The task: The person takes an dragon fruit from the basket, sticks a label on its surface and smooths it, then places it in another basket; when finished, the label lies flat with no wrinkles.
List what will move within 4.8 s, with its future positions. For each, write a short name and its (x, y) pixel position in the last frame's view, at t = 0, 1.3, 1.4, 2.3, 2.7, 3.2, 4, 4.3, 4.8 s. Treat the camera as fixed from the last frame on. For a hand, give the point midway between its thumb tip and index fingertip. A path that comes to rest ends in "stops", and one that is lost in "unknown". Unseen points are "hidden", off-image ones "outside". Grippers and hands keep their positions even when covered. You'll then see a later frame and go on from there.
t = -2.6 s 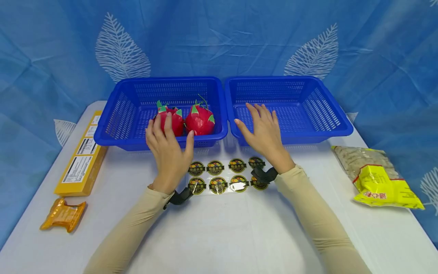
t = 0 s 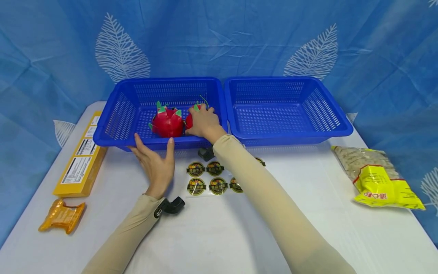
red dragon fruit with green leaves: (196, 120) (196, 115) (197, 115) (206, 115) (220, 130) (229, 169) (228, 219) (228, 217) (227, 210)
right hand: (186, 119) (191, 114) (191, 112) (207, 108) (224, 126) (236, 173) (232, 223) (233, 217) (241, 208)

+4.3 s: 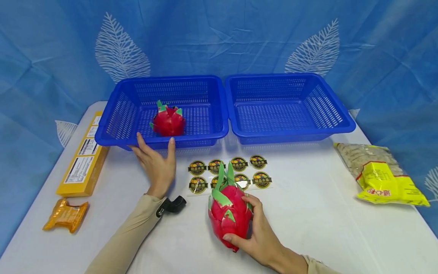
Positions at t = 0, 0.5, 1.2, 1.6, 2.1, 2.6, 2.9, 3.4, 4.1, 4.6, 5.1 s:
right hand: (235, 215) (242, 206) (251, 194) (253, 181) (252, 153) (243, 159) (240, 162) stops

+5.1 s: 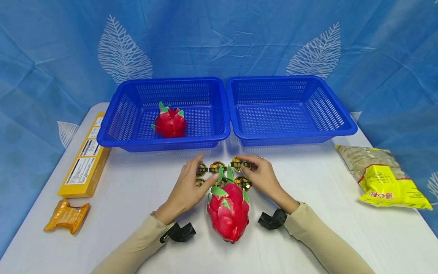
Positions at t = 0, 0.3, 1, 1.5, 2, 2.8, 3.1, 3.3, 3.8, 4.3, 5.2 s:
red dragon fruit with green leaves: (229, 212) (229, 212) (230, 213) (229, 207) (221, 185) (222, 186) (224, 188) (224, 190) (227, 196) (221, 190) (217, 184)
round black and gold label: (240, 164) (238, 163) (234, 169) (237, 169) (243, 174) (239, 186) (242, 190) (243, 191) (244, 199) (242, 196) (238, 191)
left hand: (212, 165) (223, 178) (232, 193) (229, 187) (214, 170) (215, 173) (216, 176) (216, 177) (219, 183) (213, 181) (209, 179)
right hand: (241, 163) (240, 162) (236, 167) (240, 166) (240, 171) (234, 181) (233, 185) (235, 185) (233, 184) (237, 179) (233, 177)

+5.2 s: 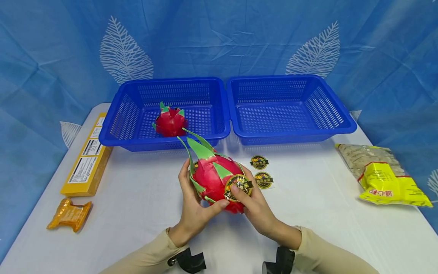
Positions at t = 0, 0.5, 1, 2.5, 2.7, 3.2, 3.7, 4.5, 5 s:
red dragon fruit with green leaves: (218, 182) (218, 181) (217, 182) (228, 192) (229, 194) (229, 192) (230, 187) (265, 151) (281, 104)
round black and gold label: (238, 188) (234, 187) (233, 186) (240, 202) (242, 205) (243, 203) (243, 199) (275, 160) (288, 112)
left hand: (209, 176) (208, 175) (208, 175) (216, 179) (216, 180) (221, 181) (223, 178) (223, 163) (242, 136)
right hand: (233, 175) (236, 170) (237, 168) (237, 173) (240, 172) (237, 176) (238, 172) (278, 135) (296, 88)

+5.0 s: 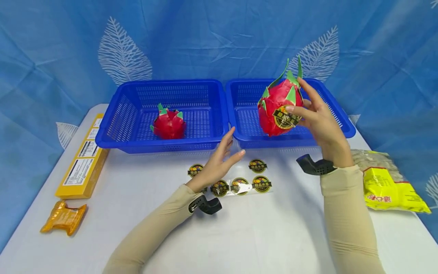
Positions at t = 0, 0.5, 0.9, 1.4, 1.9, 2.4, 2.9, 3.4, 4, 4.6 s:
red dragon fruit with green leaves: (280, 108) (270, 85) (259, 109) (257, 120) (253, 122) stops
round black and gold label: (287, 116) (275, 90) (260, 108) (257, 120) (255, 122) stops
left hand: (240, 139) (246, 130) (246, 131) (246, 132) (246, 131) (243, 137) (211, 154) (157, 151) (139, 142) (139, 142)
right hand: (296, 92) (279, 69) (261, 94) (256, 108) (255, 110) (259, 98) (250, 92) (218, 115) (185, 131) (158, 106)

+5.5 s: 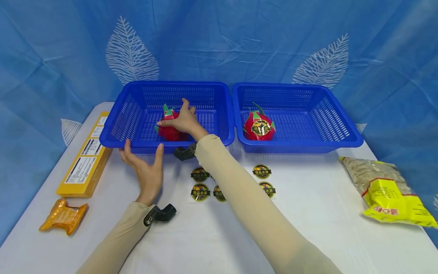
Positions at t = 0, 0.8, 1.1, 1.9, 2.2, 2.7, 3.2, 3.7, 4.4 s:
red dragon fruit with green leaves: (171, 126) (172, 126) (172, 126) (172, 127) (171, 124) (183, 119) (192, 114) (202, 123) (231, 159)
right hand: (172, 108) (168, 116) (167, 116) (167, 116) (171, 112) (188, 105) (202, 102) (216, 112) (245, 152)

